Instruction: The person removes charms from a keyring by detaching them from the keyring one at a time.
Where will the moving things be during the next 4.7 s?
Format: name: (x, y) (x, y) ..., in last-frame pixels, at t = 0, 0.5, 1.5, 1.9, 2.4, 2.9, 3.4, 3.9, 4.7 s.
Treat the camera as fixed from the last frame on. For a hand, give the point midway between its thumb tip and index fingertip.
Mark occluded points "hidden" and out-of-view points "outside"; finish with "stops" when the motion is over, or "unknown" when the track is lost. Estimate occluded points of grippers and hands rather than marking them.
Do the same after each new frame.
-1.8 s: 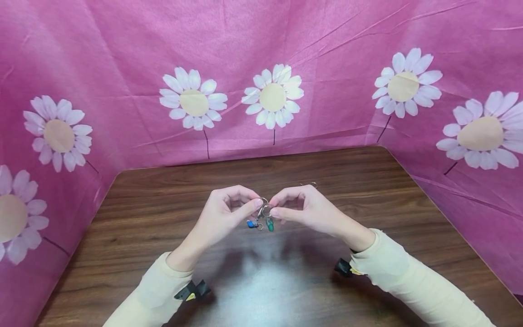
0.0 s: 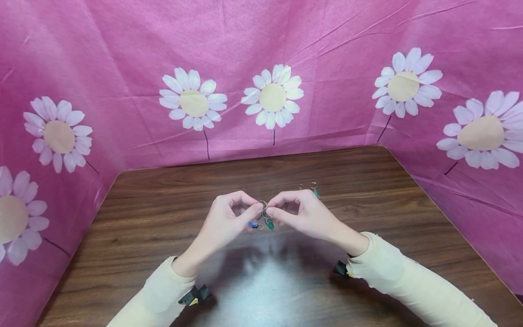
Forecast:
green figure charm with ring: (270, 223) (271, 227) (271, 224) (272, 233) (270, 231) (269, 235) (268, 228) (269, 221) (270, 223)
left hand: (267, 209) (270, 213) (269, 212) (269, 224) (268, 217) (265, 215) (267, 211) (268, 209) (271, 208)
right hand: (273, 214) (274, 215) (276, 217) (275, 224) (275, 219) (275, 225) (277, 220) stops

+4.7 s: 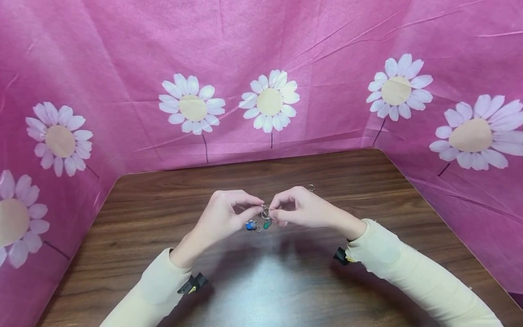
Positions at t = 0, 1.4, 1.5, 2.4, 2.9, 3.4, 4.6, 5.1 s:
silver key on a keyring: (263, 215) (261, 216) (260, 216) (258, 221) (261, 225) (252, 215) (208, 234) (199, 224)
green figure charm with ring: (267, 223) (267, 226) (266, 221) (267, 225) (268, 233) (263, 262) (328, 213) (324, 197)
left hand: (269, 209) (264, 207) (263, 206) (262, 211) (264, 218) (255, 205) (211, 227) (202, 219)
right hand: (276, 220) (274, 219) (273, 218) (273, 222) (276, 224) (272, 245) (335, 198) (333, 190)

